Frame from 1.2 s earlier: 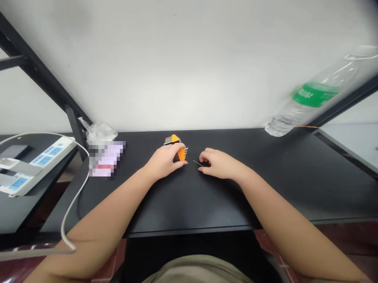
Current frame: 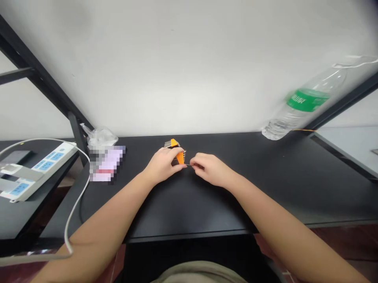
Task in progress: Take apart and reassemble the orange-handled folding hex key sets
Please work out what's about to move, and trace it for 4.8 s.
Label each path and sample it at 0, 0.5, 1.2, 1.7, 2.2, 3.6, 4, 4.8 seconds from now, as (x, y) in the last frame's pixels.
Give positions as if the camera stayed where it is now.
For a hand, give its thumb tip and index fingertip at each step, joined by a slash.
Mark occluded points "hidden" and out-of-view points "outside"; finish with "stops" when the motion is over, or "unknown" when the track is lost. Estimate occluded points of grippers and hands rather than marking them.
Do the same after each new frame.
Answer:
orange hex key set: (180, 158) (181, 158) (180, 157) (180, 156) (181, 159) (184, 163) (192, 159) (205, 149)
orange hex key holder: (173, 143) (173, 143) (173, 143) (173, 143) (173, 143) (173, 143) (173, 143) (177, 158)
right hand: (197, 167)/(193, 170) (197, 167)/(193, 170) (197, 167)/(194, 170) (198, 166)/(194, 169) (198, 165)/(192, 167) (189, 171)/(185, 159) (194, 157)/(193, 162) (190, 165)/(189, 162)

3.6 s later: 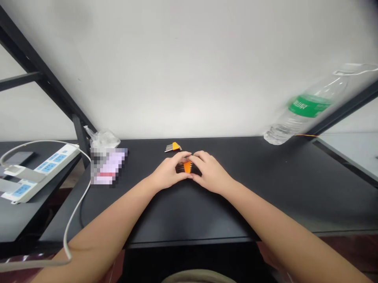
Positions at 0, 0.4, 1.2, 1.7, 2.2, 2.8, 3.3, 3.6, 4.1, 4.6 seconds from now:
orange hex key set: (187, 167) (194, 163) (208, 152) stops
orange hex key holder: (175, 146) (175, 146) (180, 161) (183, 163) (183, 163) (188, 165) stops
largest silver hex key: hidden hidden hidden (189, 166) (192, 174) (187, 178) stops
left hand: (191, 176)/(192, 155) (185, 165)/(185, 151) (181, 166)/(181, 156) (182, 170)/(185, 159) (183, 169)/(186, 156) (190, 173)/(193, 159) (189, 171)/(191, 157) (189, 173)/(191, 157) stops
right hand: (191, 174)/(188, 162) (197, 161)/(196, 165) (193, 169)/(192, 165) (194, 169)/(197, 172) (200, 172)/(207, 174) (192, 166)/(196, 169) (192, 162)/(193, 165) (194, 158)/(196, 167) (192, 158)/(196, 169) (193, 160)/(195, 170)

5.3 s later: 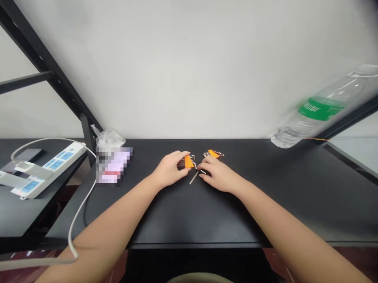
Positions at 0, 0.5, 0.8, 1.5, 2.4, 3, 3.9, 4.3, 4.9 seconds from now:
largest silver hex key: (194, 177) (193, 185) stops
large silver hex key: hidden (196, 165) (196, 166) (194, 181) stops
left hand: (188, 169)/(191, 154) (190, 170)/(192, 156) (189, 172)/(193, 159) (188, 171)/(191, 158) (192, 174)/(198, 162) (192, 173)/(196, 159) (190, 174)/(195, 163) (191, 174)/(195, 163) (191, 171)/(193, 158)
right hand: (201, 174)/(199, 172) (199, 169)/(201, 168) (199, 170)/(200, 165) (207, 179)/(204, 181) (199, 161)/(197, 163) (199, 160)/(199, 169) (197, 161)/(200, 170) (195, 164)/(200, 172) (195, 165)/(200, 172)

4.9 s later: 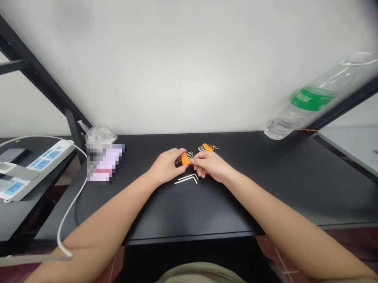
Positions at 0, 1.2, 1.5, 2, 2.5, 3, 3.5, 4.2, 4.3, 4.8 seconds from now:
orange hex key holder: (185, 160) (179, 156) (179, 155) (186, 161) stops
medium silver hex key: (191, 161) (194, 167) (188, 176) stops
left hand: (186, 167)/(187, 153) (180, 163)/(182, 154) (180, 162)/(182, 151) (186, 169)/(191, 157) (185, 170)/(191, 158) (186, 169)/(186, 163) (186, 169)/(190, 163) (188, 170)/(192, 161) (189, 170)/(194, 161) (187, 169)/(191, 157)
right hand: (190, 160)/(195, 167) (193, 173)/(196, 168) (195, 180)/(191, 181) (192, 159)/(195, 155) (195, 165)/(195, 155) (193, 161)/(194, 154) (193, 158)/(191, 155) (196, 157)/(191, 155) (196, 157)/(190, 155) (192, 159)/(196, 157)

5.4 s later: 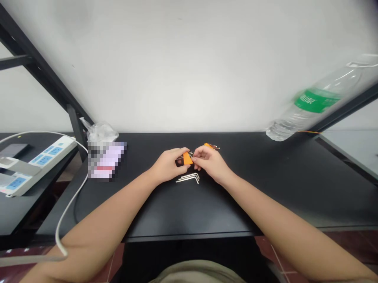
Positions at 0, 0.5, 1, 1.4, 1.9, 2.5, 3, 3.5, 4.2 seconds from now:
orange hex key holder: (187, 159) (186, 160) (187, 160) (184, 155) (185, 155) (181, 151) (188, 158) (188, 159) (182, 151)
slim silver hex key: hidden hidden (193, 156) (191, 150) (195, 149) (190, 173) stops
small silver hex key: hidden hidden hidden hidden hidden hidden (194, 153) (195, 155) (191, 168)
left hand: (187, 166)/(191, 155) (186, 166)/(191, 158) (186, 164)/(192, 153) (185, 161)/(188, 147) (186, 163)/(188, 148) (184, 159)/(185, 145) (192, 167)/(193, 151) (190, 169)/(192, 153) (185, 161)/(185, 147)
right hand: (192, 158)/(195, 157) (190, 160)/(190, 159) (191, 159)/(191, 158) (193, 157)/(191, 151) (201, 152)/(201, 152) (201, 174)/(197, 176) (198, 158)/(194, 155) (201, 156)/(202, 157) (198, 166)/(200, 169)

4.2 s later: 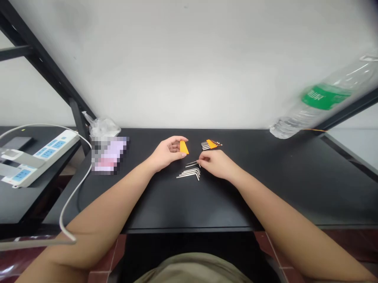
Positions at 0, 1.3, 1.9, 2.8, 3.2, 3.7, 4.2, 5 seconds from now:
orange hex key set: (211, 145) (211, 145) (211, 145) (211, 145) (210, 144) (208, 147) (208, 141) (186, 138)
orange hex key holder: (184, 147) (190, 157) (183, 153) (177, 148) (170, 146) (170, 146) (170, 145) hidden
small silver hex key: (192, 164) (194, 157) stops
left hand: (187, 157)/(187, 142) (192, 165)/(197, 150) (185, 161)/(190, 147) (179, 153)/(181, 143) (172, 146)/(171, 138) (187, 154)/(188, 149) (207, 152)/(206, 139) (187, 143)/(188, 138)
right hand: (199, 162)/(202, 165) (195, 154)/(196, 157) (206, 164)/(205, 166) (198, 160)/(196, 156) (216, 143)/(214, 141) (211, 146)/(211, 146) (211, 141)/(206, 137) (199, 135)/(199, 138)

